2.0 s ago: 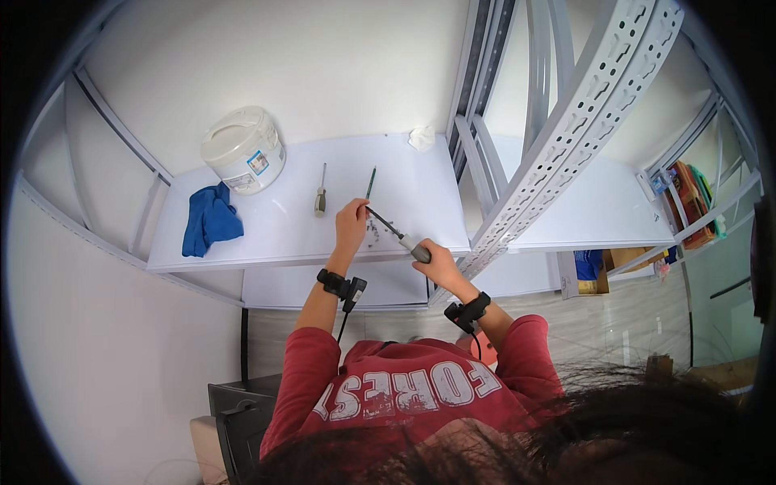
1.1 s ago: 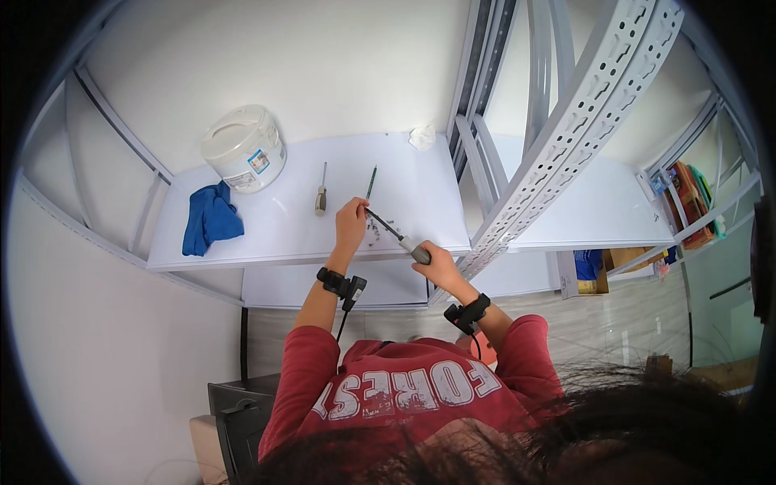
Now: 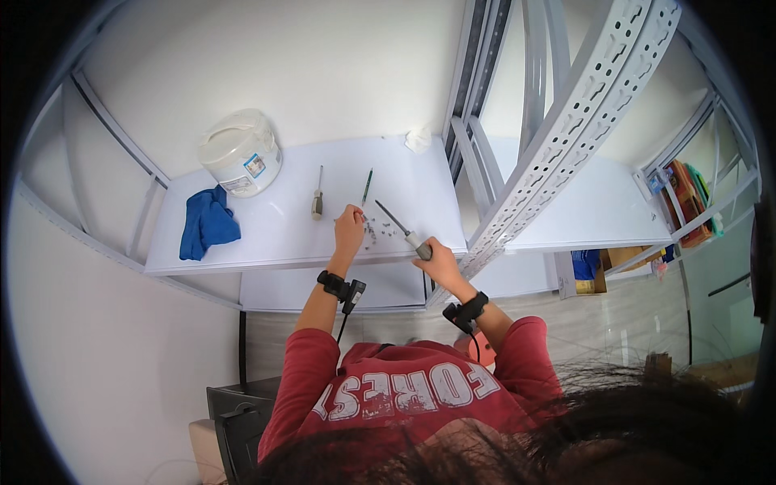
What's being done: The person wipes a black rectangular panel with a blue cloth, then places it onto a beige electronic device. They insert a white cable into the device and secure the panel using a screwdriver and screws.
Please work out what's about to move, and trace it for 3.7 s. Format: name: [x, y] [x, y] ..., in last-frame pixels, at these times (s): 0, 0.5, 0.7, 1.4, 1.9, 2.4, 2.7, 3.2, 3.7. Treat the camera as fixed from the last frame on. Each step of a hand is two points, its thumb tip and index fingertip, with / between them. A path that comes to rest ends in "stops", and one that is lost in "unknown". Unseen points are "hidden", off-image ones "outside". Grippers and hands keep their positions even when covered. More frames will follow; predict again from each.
large gray-and-white screwdriver: [411, 238] [378, 220] [374, 221] [378, 212] [388, 203] [380, 206] [367, 210] [367, 209] [346, 201]
left hand: [356, 212]/[360, 213] [354, 238]/[349, 237] [356, 240]/[353, 237] [382, 229]/[385, 224] [367, 228]/[372, 228] [371, 233]/[373, 228] [376, 231]/[377, 226] [348, 235]/[349, 233] [320, 244]/[322, 240]
right hand: [414, 260]/[424, 247] [394, 232]/[393, 222] [391, 232]/[389, 221] [386, 229]/[388, 216] [398, 221]/[401, 208] [392, 224]/[394, 211] [377, 230]/[381, 217] [375, 229]/[380, 216] [361, 216]/[360, 205]

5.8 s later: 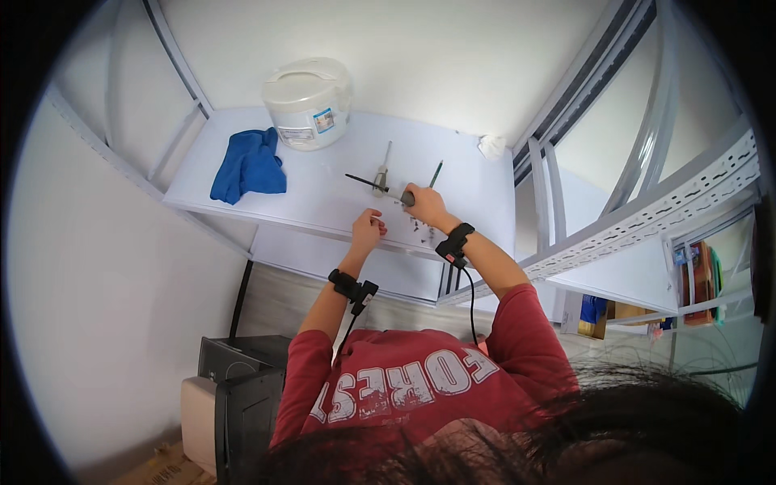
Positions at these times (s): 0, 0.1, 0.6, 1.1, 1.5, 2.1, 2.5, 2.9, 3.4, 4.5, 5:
large gray-and-white screwdriver: [393, 192] [401, 191] [403, 197] [419, 191] [414, 195] [402, 206] [402, 200] [413, 205] [420, 207] [424, 207] [392, 222]
left hand: [376, 220]/[381, 214] [378, 221]/[384, 218] [389, 225]/[393, 222] [398, 227]/[398, 222] [392, 228]/[394, 223] [389, 231]/[394, 220] [394, 230]/[398, 221] [414, 227]/[415, 222] [418, 233]/[423, 219] [415, 232]/[421, 218] [376, 245]/[382, 239]
right hand: [409, 206]/[407, 194] [414, 206]/[414, 193] [417, 215]/[415, 201] [429, 208]/[430, 196] [426, 209]/[427, 197] [421, 215]/[417, 203] [414, 216]/[414, 202] [422, 224]/[423, 208] [427, 229]/[428, 214] [430, 227]/[432, 213] [402, 241]/[404, 227]

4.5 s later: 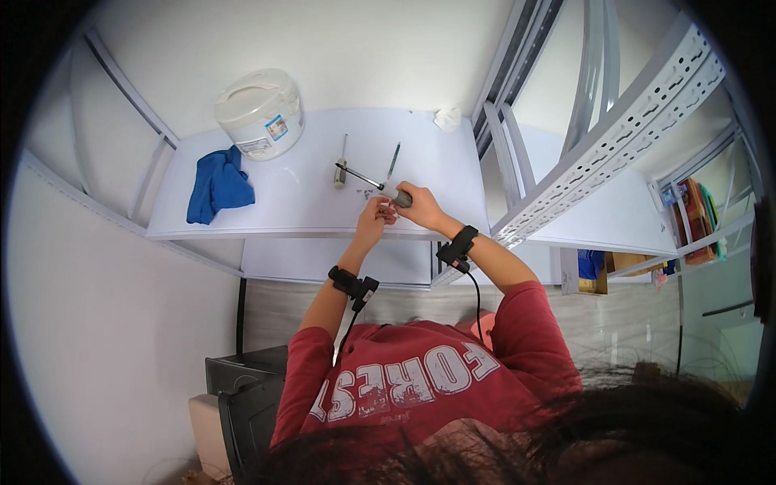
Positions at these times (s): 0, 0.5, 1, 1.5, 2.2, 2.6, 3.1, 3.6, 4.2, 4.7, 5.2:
large gray-and-white screwdriver: [387, 189] [358, 209] [314, 360] [304, 431] [349, 401] [343, 428] [358, 315] [388, 222] [414, 184] [392, 201] [387, 200]
left hand: [385, 216]/[388, 201] [350, 236]/[355, 229] [310, 366]/[308, 361] [315, 443]/[322, 438] [336, 429]/[339, 424] [324, 438]/[330, 433] [315, 333]/[331, 324] [345, 218]/[361, 222] [376, 215]/[374, 208] [373, 215]/[371, 211] [368, 213]/[365, 209]
right hand: [396, 208]/[396, 194] [371, 226]/[371, 212] [331, 362]/[323, 346] [319, 437]/[313, 423] [364, 406]/[360, 390] [359, 427]/[347, 417] [373, 327]/[368, 310] [399, 237]/[400, 221] [418, 203]/[421, 190] [403, 207]/[401, 199] [399, 202]/[393, 194]

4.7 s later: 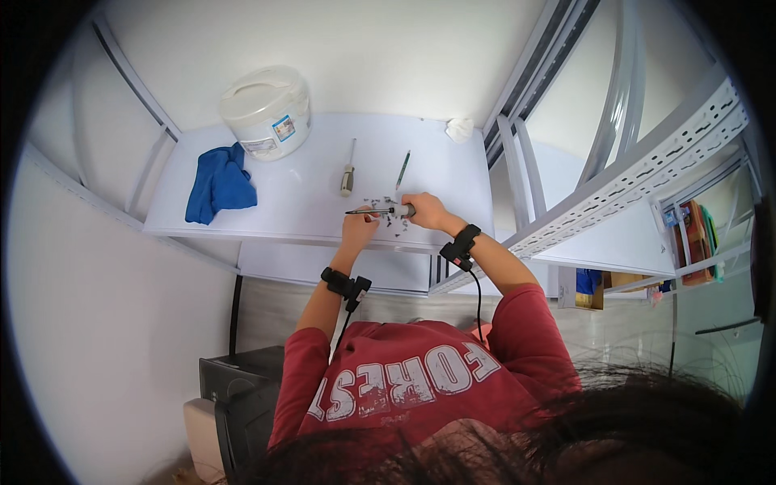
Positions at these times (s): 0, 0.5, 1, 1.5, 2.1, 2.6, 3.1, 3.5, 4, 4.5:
left hand: [376, 223]/[374, 219] [371, 220]/[368, 216] [368, 219]/[373, 213] [398, 224]/[405, 216] [377, 215]/[386, 213] [371, 221]/[374, 215] [372, 220]/[374, 216] [383, 227]/[374, 224] [398, 232]/[385, 230] [390, 223]/[383, 221]

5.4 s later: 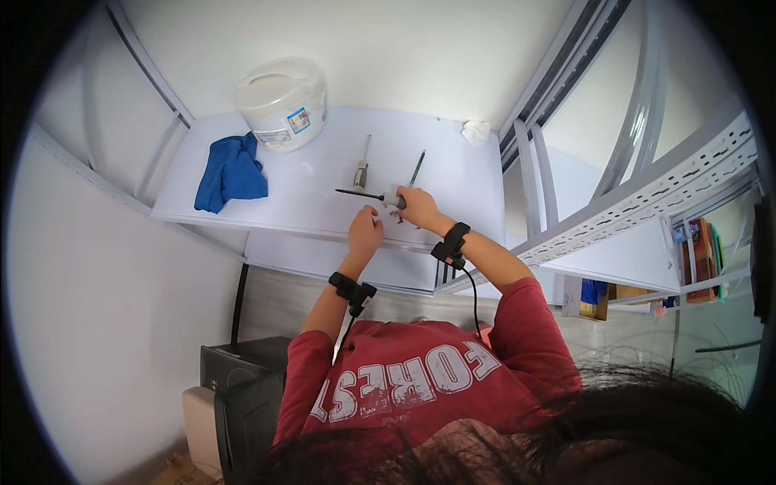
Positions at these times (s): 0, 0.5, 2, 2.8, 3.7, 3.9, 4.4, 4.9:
large gray-and-white screwdriver: [388, 199] [393, 189] [394, 275] [341, 413] [342, 421] [340, 425] [338, 432] [337, 424]
small metal screw: hidden [391, 213] [335, 263] [285, 422] hidden hidden hidden hidden
left hand: [378, 221]/[374, 214] [394, 218]/[388, 213] [342, 271]/[339, 268] [285, 422]/[281, 417] [294, 440]/[292, 439] [296, 438]/[293, 436] [300, 440]/[296, 439] [298, 442]/[289, 440]
right hand: [401, 209]/[398, 198] [396, 208]/[399, 195] [402, 288]/[404, 273] [352, 422]/[353, 407] [356, 431]/[355, 415] [355, 433]/[352, 418] [354, 436]/[350, 422] [351, 432]/[349, 414]

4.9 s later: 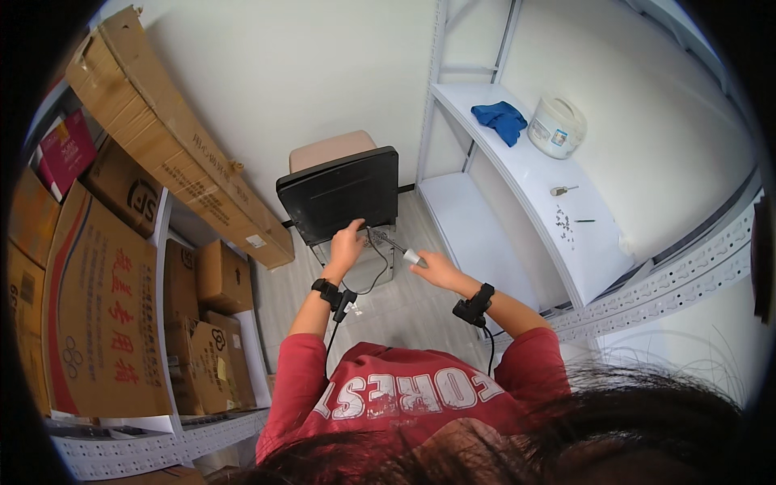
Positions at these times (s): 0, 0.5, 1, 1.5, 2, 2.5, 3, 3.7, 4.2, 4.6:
large gray-and-white screwdriver: [409, 255] [382, 262] [342, 242] [325, 235] [308, 222] [300, 207] [297, 209] [294, 214] [288, 202] [280, 198]
left hand: [364, 236]/[362, 227] [334, 260]/[341, 273] [301, 232]/[291, 231] [300, 200]/[286, 189] [298, 197]/[288, 186] [301, 193]/[290, 183] [306, 195]/[290, 189] [299, 194]/[284, 192] stops
right hand: [409, 268]/[420, 262] [384, 274]/[390, 267] [343, 257]/[349, 247] [326, 254]/[334, 241] [309, 239]/[317, 229] [310, 232]/[317, 212] [305, 240]/[312, 221] [296, 243]/[308, 227] [289, 227]/[307, 213] [282, 223]/[287, 206]

